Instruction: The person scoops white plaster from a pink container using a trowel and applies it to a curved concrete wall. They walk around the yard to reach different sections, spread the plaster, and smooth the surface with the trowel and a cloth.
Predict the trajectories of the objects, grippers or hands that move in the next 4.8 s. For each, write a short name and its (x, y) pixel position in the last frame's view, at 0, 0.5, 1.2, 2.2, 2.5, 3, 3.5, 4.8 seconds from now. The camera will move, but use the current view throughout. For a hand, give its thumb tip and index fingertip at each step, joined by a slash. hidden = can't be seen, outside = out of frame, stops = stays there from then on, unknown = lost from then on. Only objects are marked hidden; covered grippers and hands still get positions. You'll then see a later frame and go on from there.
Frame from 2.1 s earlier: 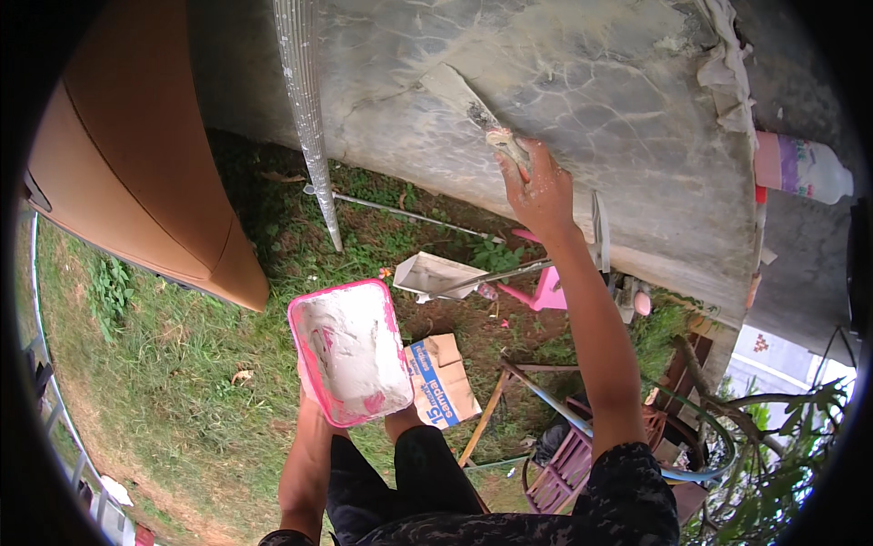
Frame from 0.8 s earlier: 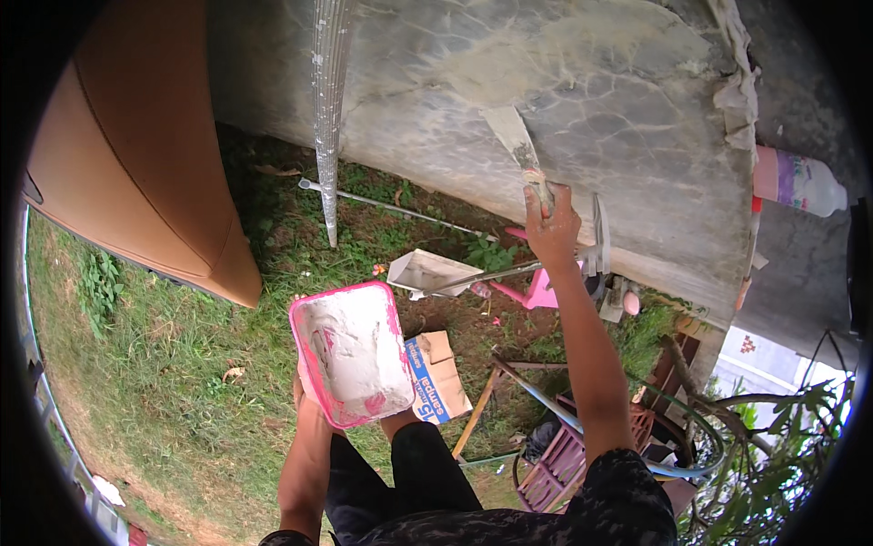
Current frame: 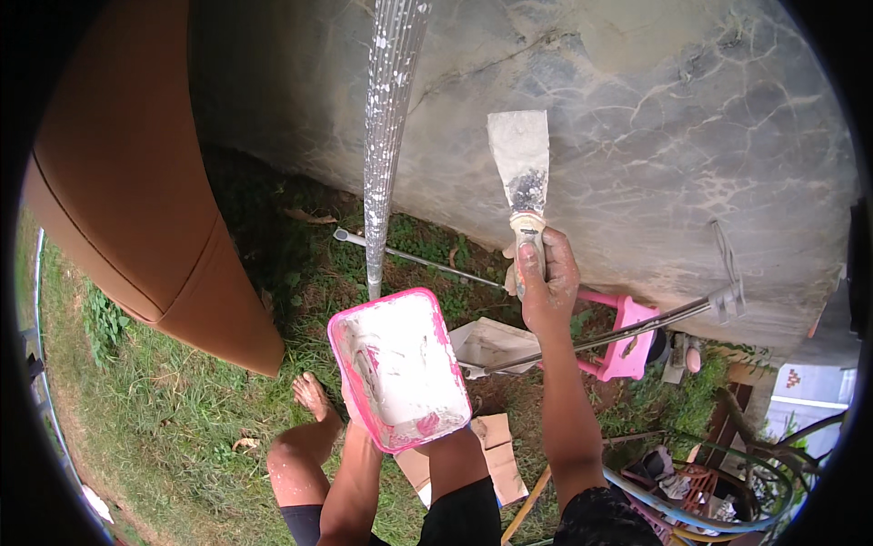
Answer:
pink plaster container: (400, 370) (415, 354) (436, 333) (437, 332) (439, 333) (434, 328) (430, 324) hidden
metal trowel (putty knife): (525, 198) (538, 72) (580, 108) (596, 122) (571, 76) (556, 119) (595, 118) (627, 81)
right hand: (525, 245)/(523, 227) (544, 128)/(550, 98) (580, 157)/(585, 129) (593, 165)/(604, 138) (583, 151)/(592, 118) (568, 180)/(574, 147) (594, 165)/(605, 140) (628, 122)/(626, 154)

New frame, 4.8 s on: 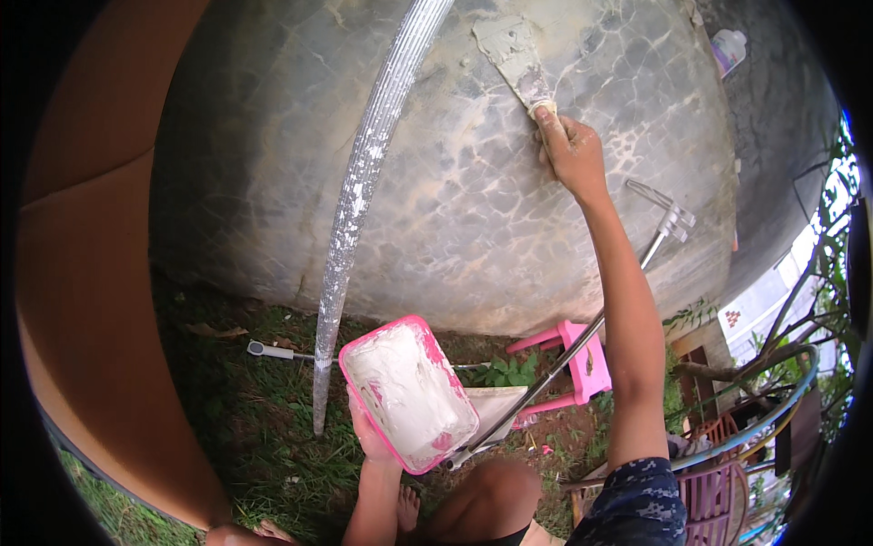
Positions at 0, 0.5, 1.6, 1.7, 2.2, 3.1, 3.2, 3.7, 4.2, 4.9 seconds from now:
metal trowel (putty knife): (531, 86) (530, 72) (546, 120) (546, 122) (526, 123) (503, 132) (507, 141) (507, 140) (512, 156) (498, 66)
right hand: (540, 113)/(541, 147) (542, 100)/(544, 139) (550, 128)/(547, 161) (551, 134)/(548, 168) (528, 142)/(532, 173) (505, 151)/(513, 184) (509, 159)/(517, 192) (509, 164)/(514, 199) (518, 184)/(518, 210) (506, 88)/(503, 129)

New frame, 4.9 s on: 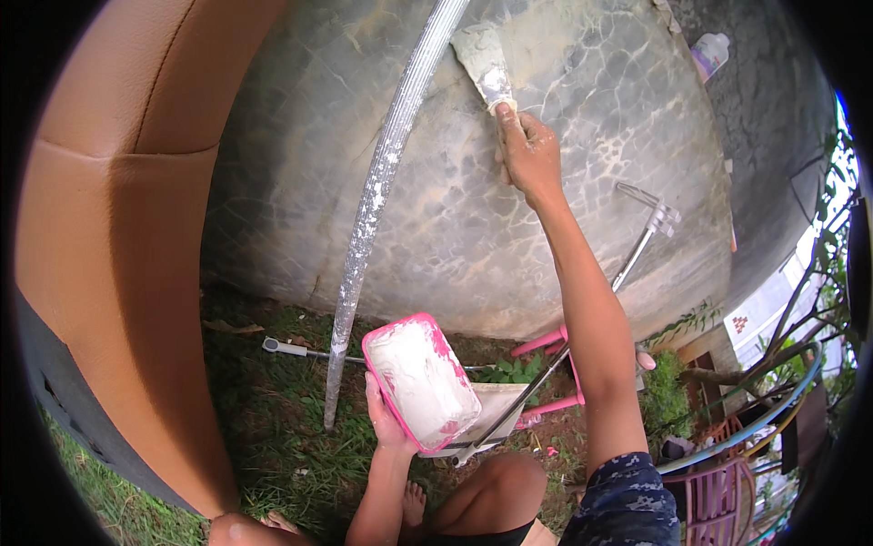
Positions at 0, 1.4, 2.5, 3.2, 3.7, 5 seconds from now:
metal trowel (putty knife): (494, 85) (559, 82) (454, 126) (459, 162) (437, 164) (410, 166)
right hand: (501, 104)/(500, 140) (566, 111)/(550, 136) (473, 181)/(464, 140) (470, 205)/(462, 166) (450, 209)/(439, 174) (434, 210)/(418, 179)

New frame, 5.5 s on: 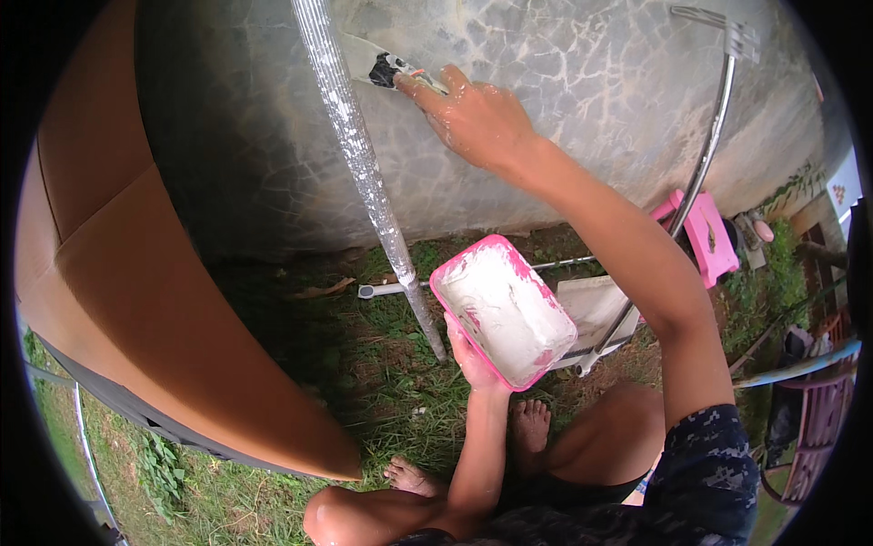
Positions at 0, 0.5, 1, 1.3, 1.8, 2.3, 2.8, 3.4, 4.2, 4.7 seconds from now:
pink plaster container: (502, 313) (493, 312) (491, 313) (501, 314) (504, 314) (505, 316) (497, 318) (499, 323) (544, 353) hidden
metal trowel (putty knife): (387, 70) (417, 72) (424, 86) (411, 76) (390, 76) (404, 103) (385, 99) (382, 111) (625, 335) hidden
left hand: (443, 319)/(472, 285) (437, 321)/(461, 285) (433, 321)/(462, 289) (442, 320)/(471, 288) (445, 321)/(474, 289) (445, 320)/(477, 288) (441, 322)/(471, 293) (443, 326)/(470, 300) (445, 361)/(523, 318) unknown
right hand: (446, 111)/(405, 76) (465, 114)/(425, 81) (475, 123)/(430, 93) (453, 114)/(418, 83) (442, 108)/(397, 83) (439, 141)/(420, 105) (403, 116)/(412, 110) (404, 118)/(419, 107) (652, 383)/(643, 326) unknown

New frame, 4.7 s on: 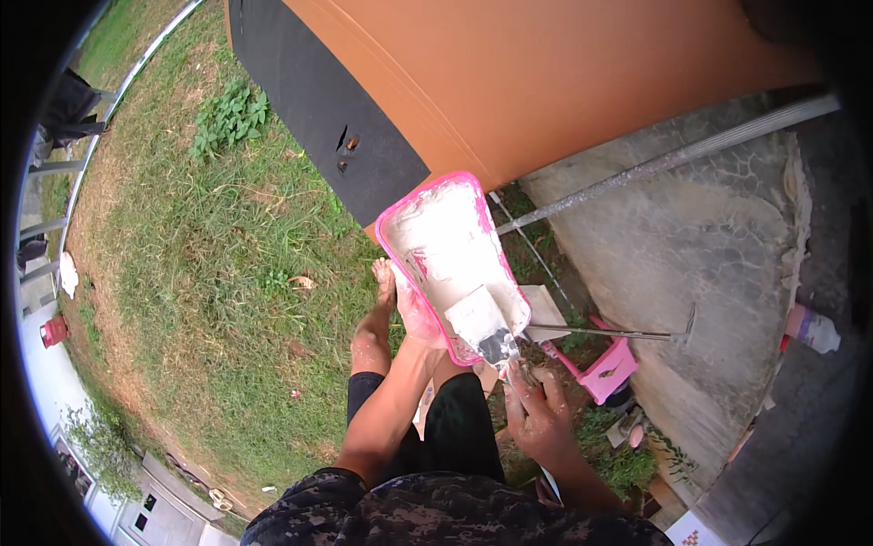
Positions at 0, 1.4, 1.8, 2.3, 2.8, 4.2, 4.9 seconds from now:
pink plaster container: (450, 268) (177, 473) (203, 531) outside outside outside outside
metal trowel (putty knife): (496, 345) (179, 466) (175, 524) (222, 540) (229, 505) outside outside
left hand: (398, 270)/(433, 240) (187, 497)/(176, 472) outside/(200, 531) outside outside outside outside
right hand: (509, 391)/(510, 367) (177, 474)/(192, 478) (179, 524)/(168, 524) (214, 531)/(216, 541) (231, 507)/(225, 500) outside outside

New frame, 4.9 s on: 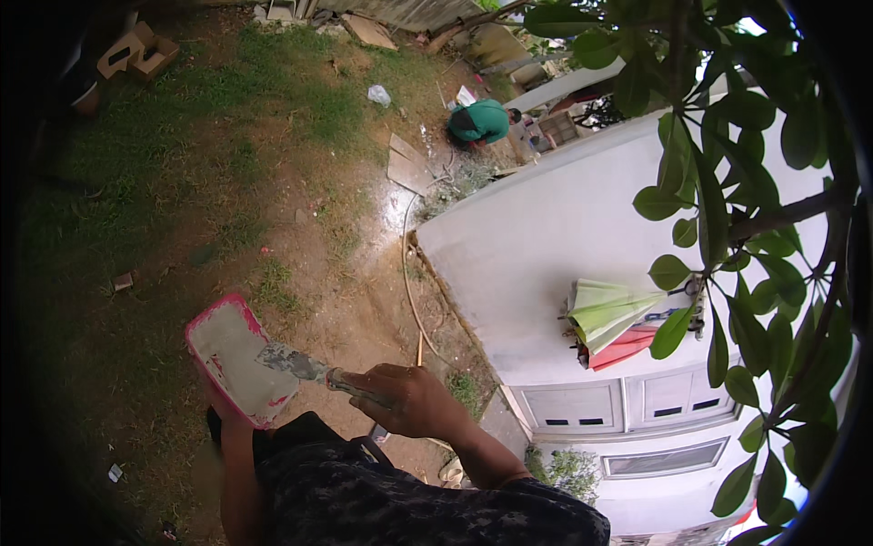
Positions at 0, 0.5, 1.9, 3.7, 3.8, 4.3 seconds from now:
pink plaster container: (241, 360) (284, 246) (366, 53) (382, 47) (386, 42) (393, 49)
metal trowel (putty knife): (308, 369) (323, 239) (415, 47) (404, 41) stops
left hand: (198, 356)/(222, 335) (243, 233)/(268, 230) (349, 37)/(362, 49) (370, 27)/(384, 43) (374, 23)/(389, 39) (383, 29)/(395, 48)
right hand: (360, 404)/(346, 378) (349, 251)/(342, 247) (428, 57)/(429, 54) (410, 51)/(412, 49) stops

